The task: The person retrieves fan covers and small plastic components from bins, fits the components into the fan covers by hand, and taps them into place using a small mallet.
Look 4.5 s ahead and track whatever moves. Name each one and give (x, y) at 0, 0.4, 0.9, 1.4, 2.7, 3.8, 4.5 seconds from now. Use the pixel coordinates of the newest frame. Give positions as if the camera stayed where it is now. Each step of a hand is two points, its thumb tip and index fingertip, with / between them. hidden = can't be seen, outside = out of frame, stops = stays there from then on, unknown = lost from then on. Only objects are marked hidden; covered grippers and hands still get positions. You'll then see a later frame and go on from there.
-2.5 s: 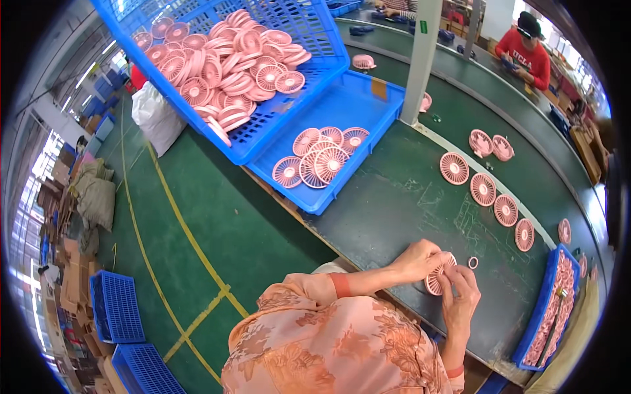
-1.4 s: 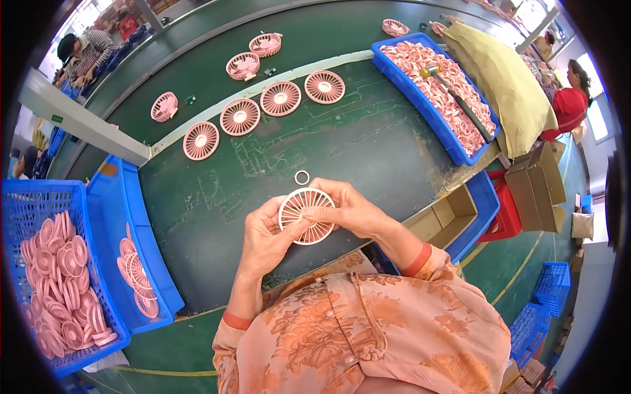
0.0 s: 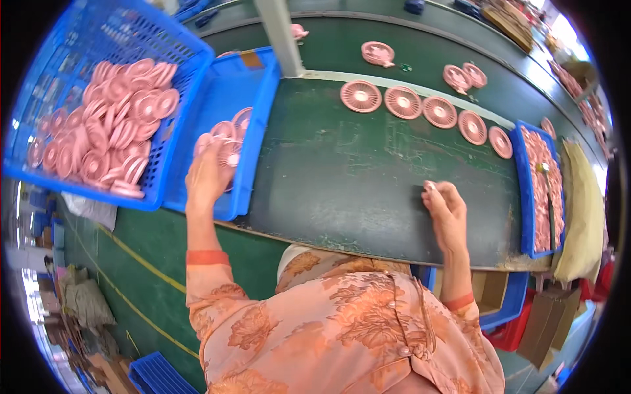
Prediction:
pink round fan cover: (230, 160) (223, 152) (358, 186) (380, 190) (389, 213) (405, 215) (495, 168)
small pink plastic ring: (430, 185) (403, 196) (389, 197) (383, 194) hidden hidden hidden
left hand: (225, 157)/(220, 139) (222, 153)/(209, 138) (340, 181)/(345, 176) (369, 194)/(372, 184) (391, 207)/(390, 203) (405, 218)/(400, 206) (357, 202)/(350, 174)
right hand: (429, 191)/(428, 187) (411, 200)/(404, 185) (393, 204)/(390, 188) (383, 201)/(388, 189) (391, 219)/(394, 211) (404, 210)/(400, 202) (482, 172)/(494, 166)

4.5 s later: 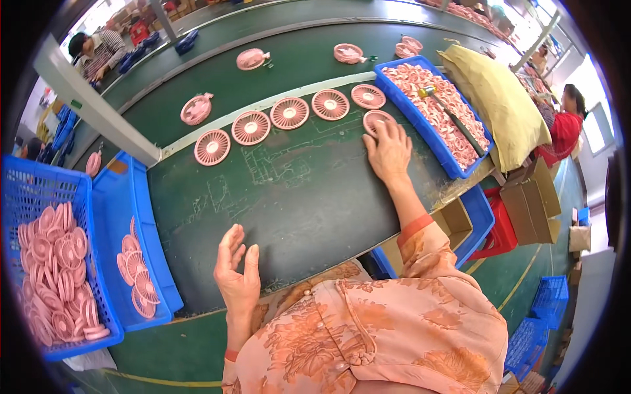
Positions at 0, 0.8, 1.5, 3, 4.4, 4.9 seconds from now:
pink round fan cover: (147, 286) (139, 272) (143, 261) (275, 227) (322, 225) (318, 174)
small pink plastic ring: hidden hidden (406, 90) (274, 229) hidden hidden
left hand: (254, 247)/(235, 226) (146, 284)/(128, 265) (141, 262)/(139, 258) (270, 232)/(272, 221) (317, 230)/(313, 218) (317, 185)/(317, 173)
right hand: (368, 137)/(377, 124) (364, 115)/(367, 106) (403, 91)/(408, 90) (283, 231)/(280, 222) (316, 227)/(316, 226) (354, 164)/(356, 149)

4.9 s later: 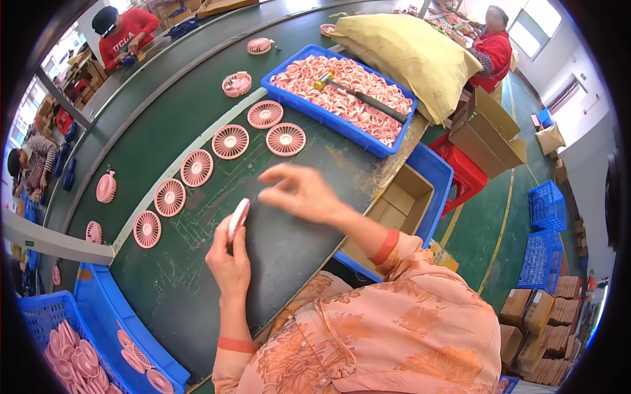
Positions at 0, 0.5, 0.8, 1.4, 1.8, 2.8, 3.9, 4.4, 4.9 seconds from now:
pink round fan cover: (238, 221) (255, 171) stops
pink round fan cover: hidden hidden hidden (134, 349) (127, 361) (216, 296) (221, 251) (212, 204) (217, 198)
left hand: (244, 229)/(239, 217) (268, 198)/(259, 175) (228, 262)/(212, 247) (131, 340)/(129, 351) (124, 352)/(118, 358) (212, 298)/(215, 289) (227, 251)/(220, 251) (238, 219)/(225, 204) (130, 343)/(121, 342)
right hand: (268, 195)/(267, 178) (355, 112)/(352, 107) (364, 105)/(364, 101) (371, 83)/(376, 78) (339, 99)/(336, 91) (226, 295)/(216, 287) (340, 109)/(342, 106) (348, 104)/(352, 104) (310, 156)/(307, 153)

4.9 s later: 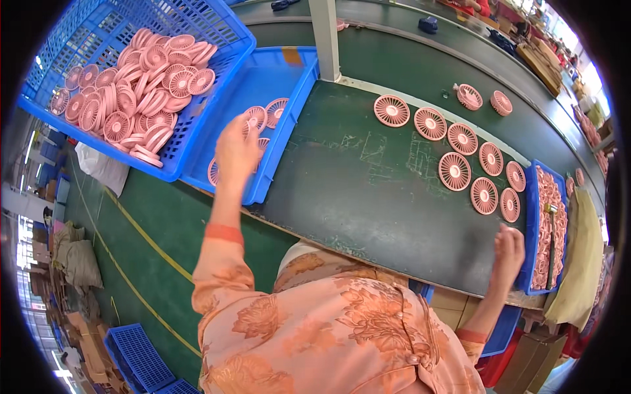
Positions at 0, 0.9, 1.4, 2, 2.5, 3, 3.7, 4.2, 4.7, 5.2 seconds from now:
pink round fan cover: (240, 133) (360, 193) (389, 208) (393, 210) (392, 216) (407, 227) (421, 234) (406, 176) (411, 155) (416, 153)
small pink plastic ring: (503, 229) (401, 214) (393, 213) (393, 211) hidden hidden hidden hidden hidden hidden
left hand: (256, 128)/(246, 117) (354, 190)/(353, 184) (373, 200)/(381, 202) (383, 209)/(385, 203) (377, 211)/(379, 207) (401, 222)/(398, 214) (413, 230)/(414, 221) (402, 180)/(403, 172) (413, 179)/(417, 162) (280, 118)/(269, 98)
right hand: (507, 229)/(506, 225) (396, 225)/(402, 208) (393, 217)/(394, 207) (394, 217)/(397, 208) (387, 225)/(387, 214) (406, 219)/(402, 215) (418, 228)/(417, 227) (539, 243)/(541, 246) (547, 253)/(547, 250) (479, 231)/(483, 220)

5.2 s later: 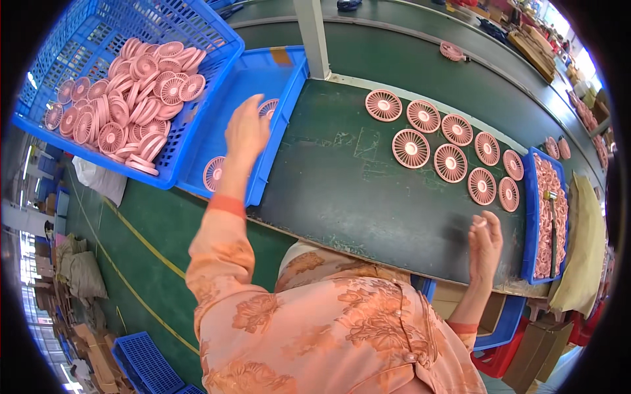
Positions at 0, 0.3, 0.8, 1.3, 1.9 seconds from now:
pink round fan cover: (246, 122) (246, 122) (372, 188) (391, 205) (395, 215)
small pink plastic ring: (480, 222) (420, 204) (399, 206) (391, 208) hidden
left hand: (272, 119)/(261, 100) (250, 125)/(244, 114) (354, 174)/(367, 176) (376, 199)/(386, 197) (391, 212)/(390, 204)
right hand: (479, 222)/(482, 211) (427, 208)/(423, 193) (398, 216)/(398, 198) (393, 214)/(395, 202) (391, 229)/(397, 208)

